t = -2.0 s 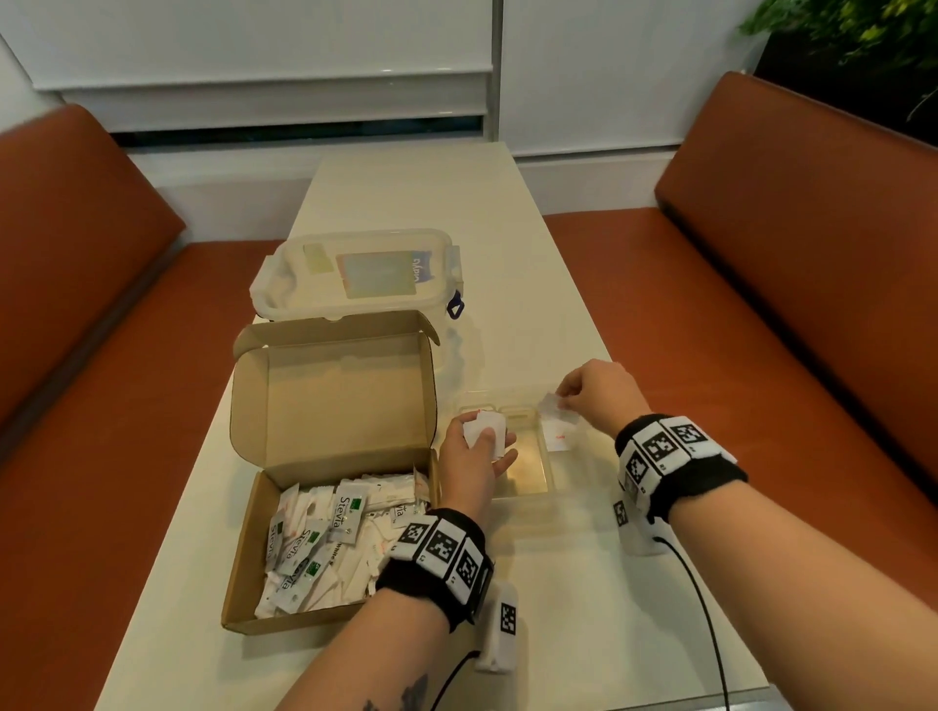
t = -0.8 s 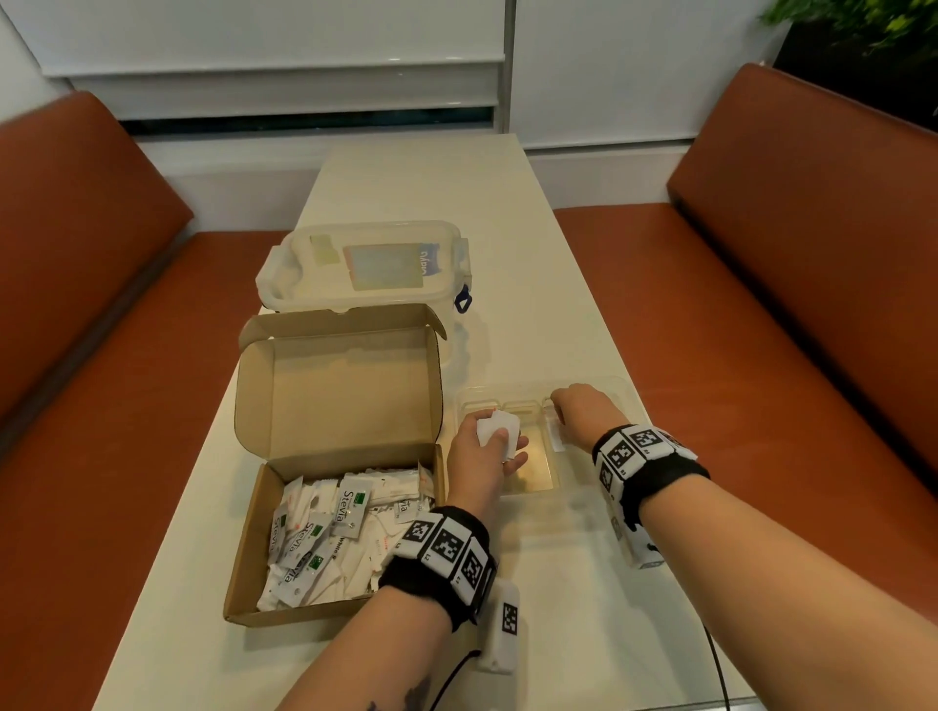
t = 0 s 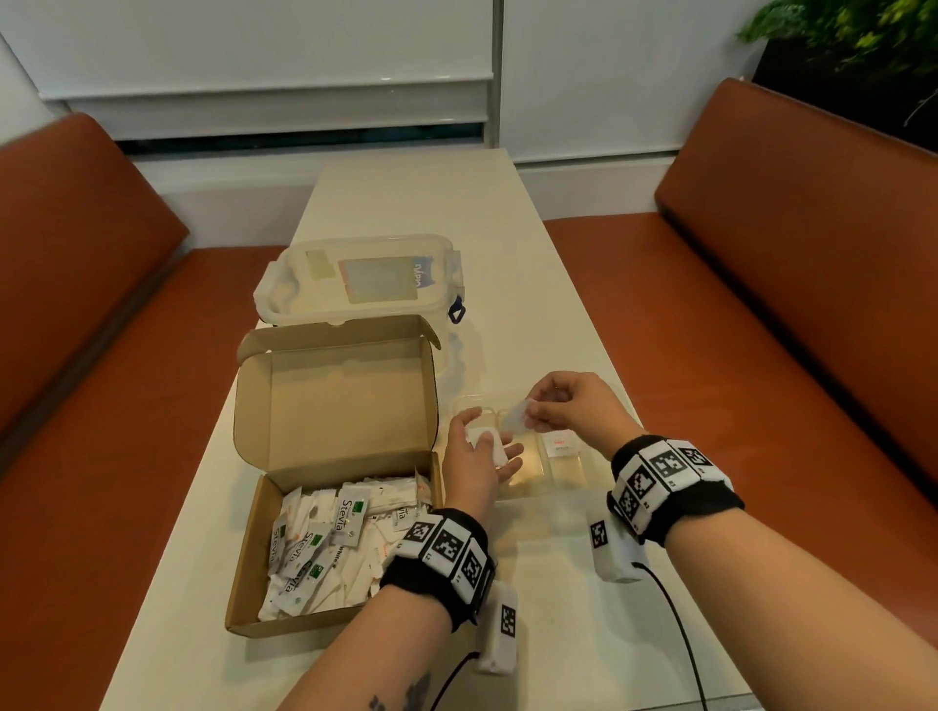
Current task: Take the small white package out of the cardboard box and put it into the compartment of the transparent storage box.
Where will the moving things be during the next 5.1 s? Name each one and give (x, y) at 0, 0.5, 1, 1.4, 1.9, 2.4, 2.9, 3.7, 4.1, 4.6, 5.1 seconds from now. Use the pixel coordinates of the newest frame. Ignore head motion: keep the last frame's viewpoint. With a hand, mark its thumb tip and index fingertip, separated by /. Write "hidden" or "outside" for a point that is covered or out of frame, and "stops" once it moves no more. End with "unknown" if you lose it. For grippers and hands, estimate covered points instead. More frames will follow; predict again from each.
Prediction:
stack of small white packets: (487, 443) (494, 443) (488, 441) (490, 442) (497, 442) (495, 439) (484, 437) (491, 443) (494, 444) (495, 437) (553, 436)
small white packet: (516, 416) (522, 439) (555, 426) (550, 430) (549, 429) hidden hidden hidden hidden hidden hidden
small white packet: hidden hidden hidden hidden hidden (517, 446) (514, 435) (552, 432) (548, 432) hidden hidden
left hand: (484, 434)/(486, 410) (507, 429)/(509, 429) (491, 445)/(495, 419) (493, 444)/(497, 418) (505, 443)/(499, 414) (498, 432)/(502, 420) (501, 438)/(497, 418) (479, 438)/(493, 417) (485, 436)/(500, 417) (480, 423)/(497, 408) (484, 434)/(492, 411)
right hand: (529, 408)/(529, 404) (517, 422)/(522, 407) (569, 411)/(563, 414) (566, 429)/(559, 432) (567, 424)/(558, 417) (520, 420)/(518, 427) (519, 440)/(528, 436) (568, 433)/(560, 432) (565, 436)/(562, 429) (501, 436)/(505, 434) (569, 419)/(563, 425)

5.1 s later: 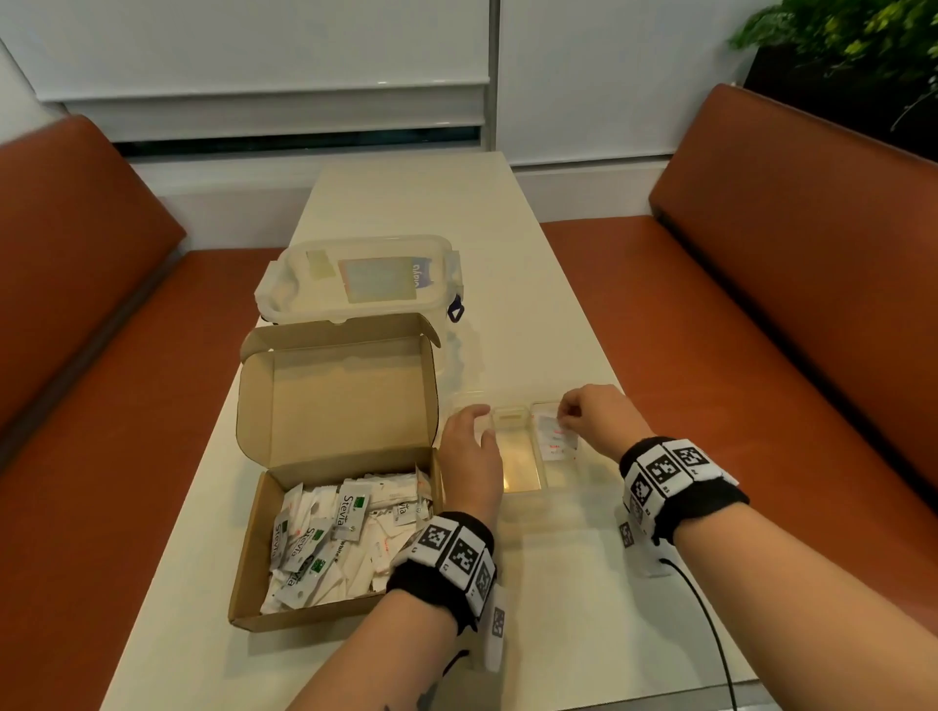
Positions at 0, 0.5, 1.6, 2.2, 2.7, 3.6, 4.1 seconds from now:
left hand: (483, 430)/(491, 407) (449, 466)/(438, 405) (481, 436)/(478, 412) (236, 524)/(245, 519) (240, 540)/(260, 532) (246, 527)/(263, 528) (243, 529)/(260, 527)
right hand: (567, 415)/(561, 421) (565, 440)/(559, 438) (536, 413)/(541, 402) (345, 492)/(341, 480) (324, 553)/(357, 516) (318, 599)/(330, 568) (335, 577)/(333, 552)

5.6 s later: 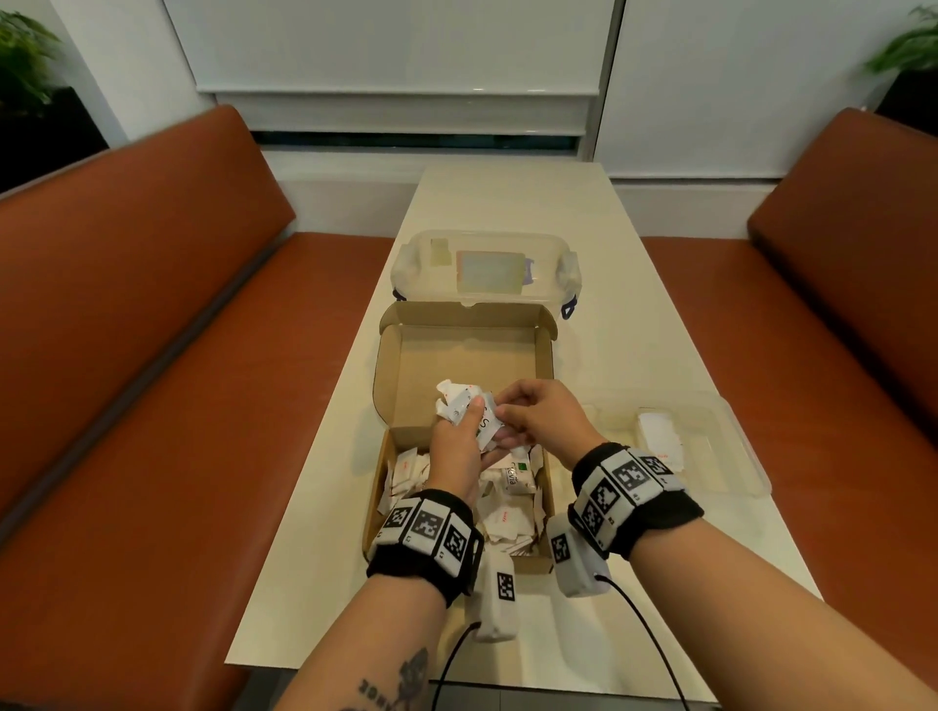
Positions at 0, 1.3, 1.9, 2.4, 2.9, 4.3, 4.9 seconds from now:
bunch of white sachets: (460, 405) (619, 423) (624, 425) (624, 427) (623, 429) (598, 417) (595, 416)
Stevia sachet with green logo: (485, 419) (726, 417) (687, 430) (692, 445) (692, 448) hidden hidden
Stevia sachet with green logo: hidden hidden hidden hidden hidden (648, 419) (664, 408)
left hand: (476, 400)/(483, 400) (633, 418)/(635, 415) (634, 422)/(652, 427) (634, 422)/(645, 425) (633, 423)/(639, 423) (621, 415)/(621, 410) (616, 419)/(611, 404)
right hand: (499, 412)/(494, 407) (739, 413)/(722, 411) (702, 425)/(682, 417) (701, 417)/(682, 414) (702, 432)/(685, 432) (654, 424)/(646, 416) (678, 406)/(658, 395)

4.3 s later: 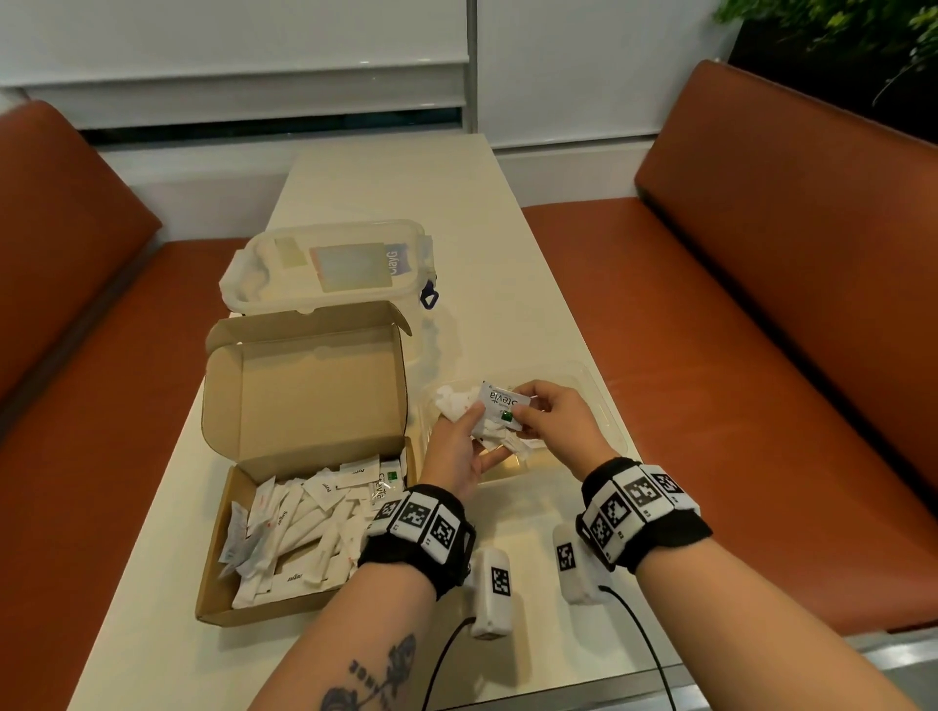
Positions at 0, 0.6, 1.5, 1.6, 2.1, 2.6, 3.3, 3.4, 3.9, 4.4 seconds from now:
bunch of white sachets: (463, 410) (460, 409) (463, 413) (462, 414) (466, 414) (456, 407) (389, 396) (371, 400) stops
Stevia sachet with green logo: (504, 406) (519, 393) (569, 428) (570, 433) (570, 436) hidden hidden hidden (567, 442) (567, 442)
long white stick sachet: hidden hidden hidden hidden hidden (497, 431) (463, 408) (473, 403) (441, 432) (448, 421)
left hand: (483, 405)/(487, 398) (480, 409)/(477, 394) (485, 412)/(481, 401) (484, 414)/(480, 402) (488, 416)/(483, 403) (487, 414)/(487, 401) (415, 399)/(399, 380) (396, 400)/(383, 385) stops
right hand: (516, 408)/(509, 402) (538, 386)/(517, 378) (575, 400)/(567, 406) (572, 406)/(563, 412) (571, 419)/(561, 407) (492, 430)/(503, 430) (487, 415)/(483, 405) (485, 409)/(479, 396) (437, 441)/(426, 432) (460, 419)/(469, 413)

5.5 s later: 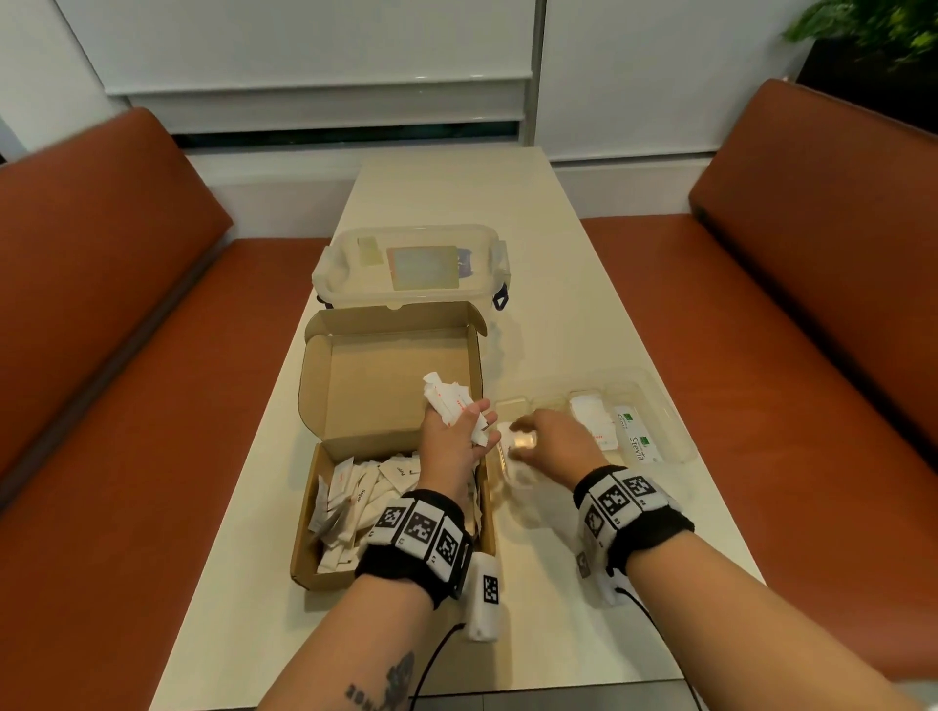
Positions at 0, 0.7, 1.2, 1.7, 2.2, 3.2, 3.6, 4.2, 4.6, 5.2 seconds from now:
bunch of white sachets: (451, 400) (468, 400) (488, 402) (516, 422) (534, 416) stops
small white packet: hidden hidden hidden hidden (560, 422) (600, 434) (595, 441) (592, 433) hidden hidden
left hand: (475, 405)/(469, 388) (490, 405)/(486, 388) (516, 411)/(502, 391) (529, 419)/(537, 409) (544, 412)/(551, 404) (549, 417)/(543, 402) (552, 416)/(545, 403) (557, 419)/(552, 403) (558, 413)/(562, 402) (539, 407)/(547, 401)
right hand: (513, 447)/(512, 422) (672, 429)/(667, 391) (580, 378)/(575, 369) (527, 417)/(535, 412) (568, 416)/(578, 414) (614, 422)/(609, 426) (602, 437)/(600, 424) (595, 428)/(602, 425) (553, 412)/(544, 387) (570, 401)/(568, 397)

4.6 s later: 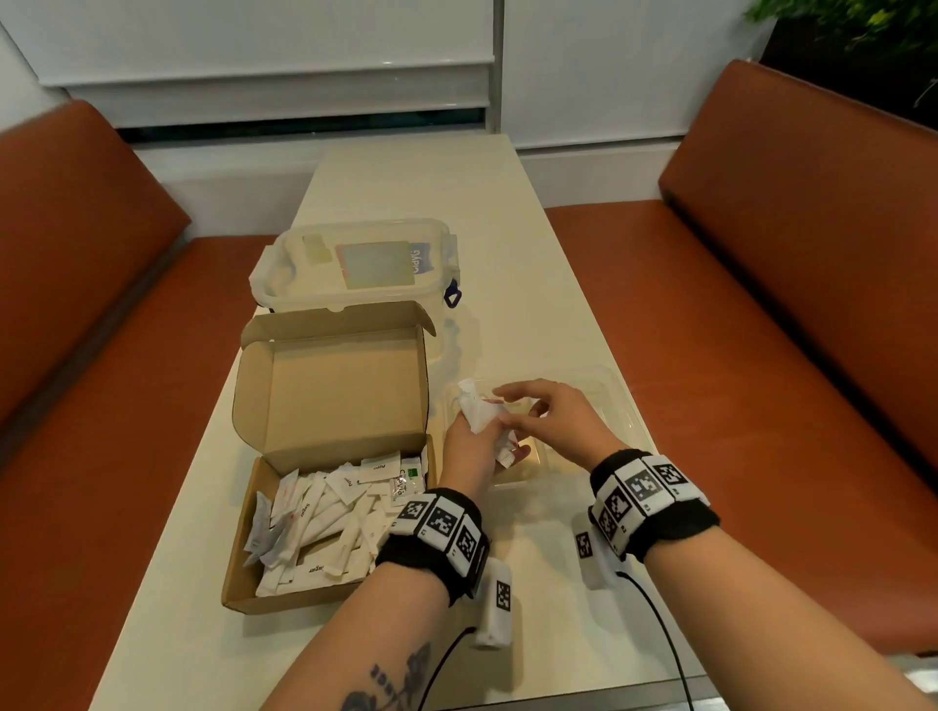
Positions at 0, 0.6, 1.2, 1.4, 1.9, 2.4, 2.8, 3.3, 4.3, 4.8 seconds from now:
small white packet: hidden (511, 413) (526, 426) (527, 405) (523, 415) (555, 429) (551, 434) hidden hidden hidden
small white packet: hidden hidden hidden hidden hidden hidden hidden hidden (555, 413) (551, 433)
left hand: (509, 415)/(512, 403) (490, 409)/(499, 402) (502, 418)/(503, 403) (506, 415)/(505, 399) (513, 421)/(516, 408) (506, 420)/(498, 405) (507, 419)/(499, 404) (507, 411)/(506, 404) (485, 414)/(496, 409) (486, 413)/(498, 409)
right hand: (502, 415)/(493, 389) (521, 402)/(518, 398) (518, 419)/(522, 414) (527, 394)/(537, 394) (519, 400)/(509, 395) (574, 419)/(564, 422) (557, 421)/(559, 416) (542, 420)/(551, 414) (570, 408)/(570, 405) (562, 421)/(567, 423)

